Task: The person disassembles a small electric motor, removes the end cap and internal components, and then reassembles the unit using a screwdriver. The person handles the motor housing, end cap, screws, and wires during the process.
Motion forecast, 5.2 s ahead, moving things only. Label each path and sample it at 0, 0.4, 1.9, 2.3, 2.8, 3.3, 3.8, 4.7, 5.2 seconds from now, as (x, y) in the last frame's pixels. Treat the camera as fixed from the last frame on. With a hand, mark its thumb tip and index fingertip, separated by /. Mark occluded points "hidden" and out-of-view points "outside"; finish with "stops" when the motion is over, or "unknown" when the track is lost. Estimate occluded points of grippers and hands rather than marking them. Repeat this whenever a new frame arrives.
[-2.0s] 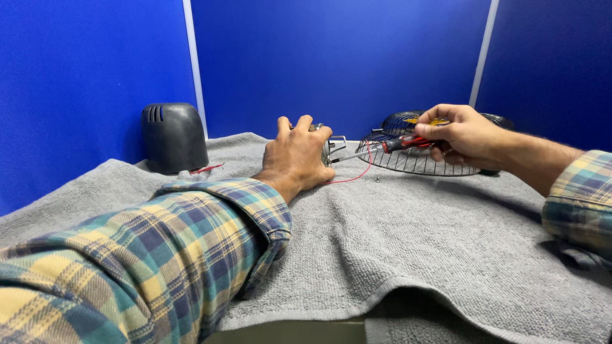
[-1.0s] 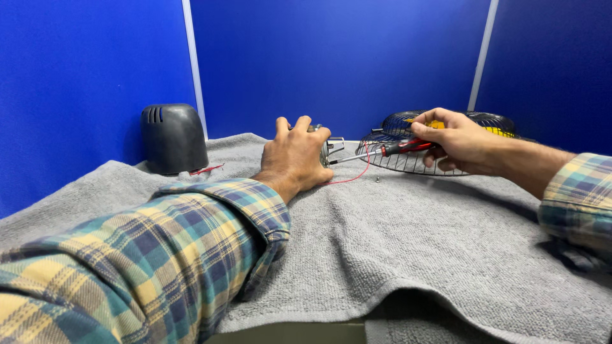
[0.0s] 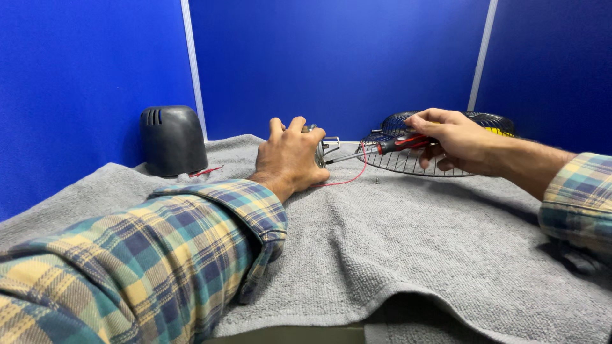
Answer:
right hand: (416, 120)/(409, 127) (415, 127)/(406, 123) (413, 139)/(404, 140) (412, 127)/(406, 132) (414, 129)/(410, 145) (413, 136)/(407, 136) (416, 126)/(408, 136) (404, 125)/(406, 143) (410, 126)/(405, 128)

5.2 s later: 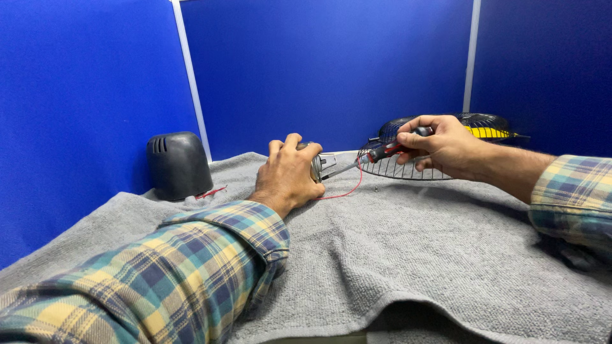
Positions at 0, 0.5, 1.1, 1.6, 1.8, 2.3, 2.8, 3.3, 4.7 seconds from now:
small metal electric motor: (307, 167) (308, 169) (308, 168) (309, 167) (310, 167) (310, 169) (298, 144) (326, 169) (331, 168)
red and black screwdriver: (378, 154) (384, 168) (383, 167) (383, 168) (382, 166) (390, 153) (376, 177) stops
red and black motor wires: (358, 184) (358, 184) (358, 184) (358, 184) (358, 184) (358, 184) (332, 137) (358, 154) (368, 121)
left hand: (319, 190)/(320, 152) (319, 191)/(320, 154) (320, 192)/(320, 154) (321, 191)/(319, 154) (320, 189)/(318, 154) (317, 191)/(321, 152) (292, 114)/(287, 126) (325, 137)/(318, 150) (316, 160)/(316, 141)
right hand: (402, 136)/(398, 137) (403, 151)/(403, 167) (402, 146)/(401, 161) (401, 149)/(406, 165) (407, 152)/(404, 149) (416, 125)/(417, 142) (395, 169)/(399, 169) (379, 178)/(377, 173) (390, 116)/(381, 118)

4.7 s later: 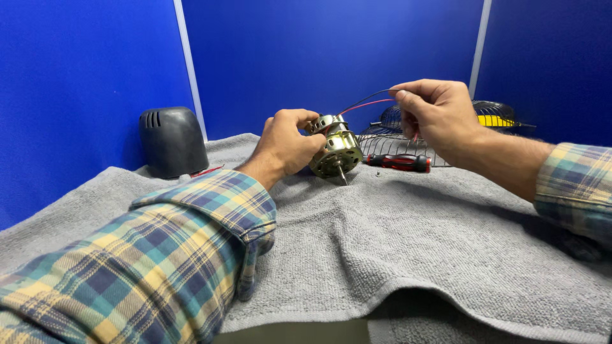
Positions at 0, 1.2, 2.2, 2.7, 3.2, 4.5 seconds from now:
small metal electric motor: (334, 148) (332, 148) (341, 151) (344, 151) (351, 152) (367, 150)
red and black motor wires: (375, 98) (378, 96) (390, 77) (376, 68) (348, 69) (389, 90)
left hand: (318, 138)/(318, 119) (317, 152)/(318, 122) (339, 108)/(341, 108) (339, 132)/(342, 121) (347, 132)/(349, 121) (360, 124)/(365, 114)
right hand: (399, 94)/(389, 96) (414, 81)/(404, 83) (392, 85)/(386, 106) (413, 76)/(413, 92) (370, 88)/(366, 102) (381, 118)/(385, 126)

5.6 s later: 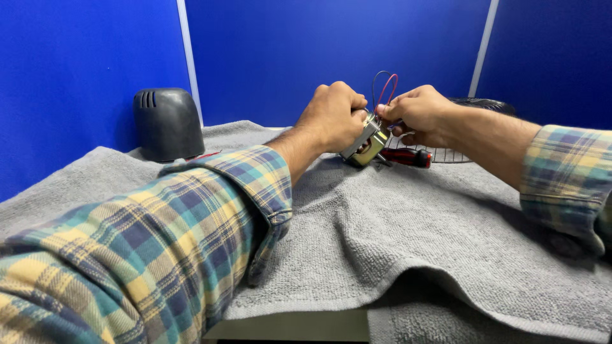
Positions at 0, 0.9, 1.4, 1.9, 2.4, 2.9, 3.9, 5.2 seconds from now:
red and black motor wires: (388, 78) (387, 85) (391, 87) (387, 90) (390, 95) (388, 101) (382, 101) (383, 98)
left hand: (365, 114)/(366, 103) (363, 117)/(364, 104) (363, 117)/(365, 104) (362, 117)/(363, 104) (363, 116)/(366, 94) (365, 116)/(357, 114) (367, 116)/(360, 118) (364, 133)/(371, 115)

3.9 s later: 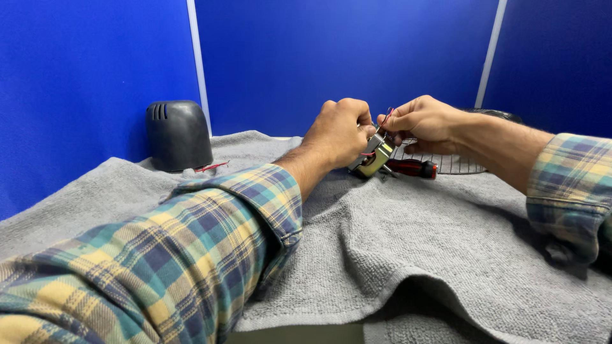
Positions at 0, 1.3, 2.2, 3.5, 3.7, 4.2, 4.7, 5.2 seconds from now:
small metal electric motor: (370, 154) (377, 147) (369, 146) (368, 151) (368, 148) (360, 140) (357, 138) (354, 137)
red and black screwdriver: (402, 166) (402, 166) (402, 166) (402, 166) (399, 165) (447, 92) (420, 101) (404, 111)
red and black motor wires: (387, 114) (388, 111) (384, 108) (373, 111) (369, 108) (343, 102) (333, 103) (327, 103)
left hand: (373, 130)/(366, 131) (369, 146)/(377, 128) (364, 128)/(357, 135) (376, 166)/(377, 129) (366, 182)/(373, 126) (367, 174)/(362, 116) (368, 169)/(355, 114) (367, 164)/(351, 113)
right hand: (379, 121)/(382, 133) (381, 119)/(382, 129) (379, 117)/(378, 129) (394, 152)/(393, 150) (407, 178)/(400, 156) (471, 65)/(492, 54) (446, 73)/(468, 61) (419, 101)/(440, 81)

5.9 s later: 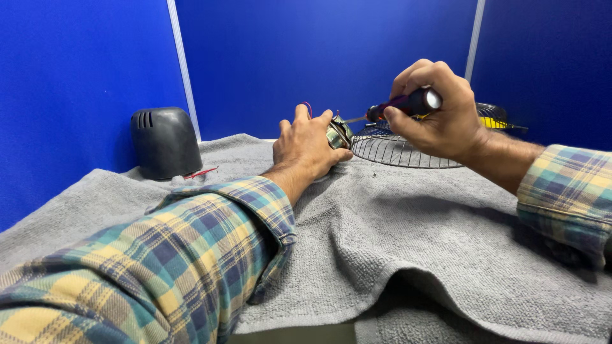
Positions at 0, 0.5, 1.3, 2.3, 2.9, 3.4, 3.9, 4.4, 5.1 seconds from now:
small metal electric motor: (337, 135) (336, 134) (336, 136) (346, 145) (349, 145) (351, 147) (353, 148) stops
red and black screwdriver: (382, 112) (378, 117) (420, 116) (456, 193) stops
red and black motor wires: (307, 105) (306, 106) (312, 104) (354, 108) (358, 104) (358, 107) (362, 107) (362, 105) (366, 102)
left hand: (353, 159)/(331, 116) (354, 158)/(330, 115) (350, 161)/(333, 112) (339, 156)/(352, 122) (342, 155)/(358, 123) (342, 154)/(358, 124) (341, 155)/(359, 130) (340, 154)/(359, 130) (342, 154)/(364, 132)
right hand: (390, 108)/(406, 88) (384, 118)/(400, 98) (431, 82)/(453, 58) (354, 113)/(351, 121) (359, 110)/(358, 108) (361, 113)/(360, 113) (362, 113)/(360, 114) (363, 111)/(359, 114) (366, 110)/(365, 111)

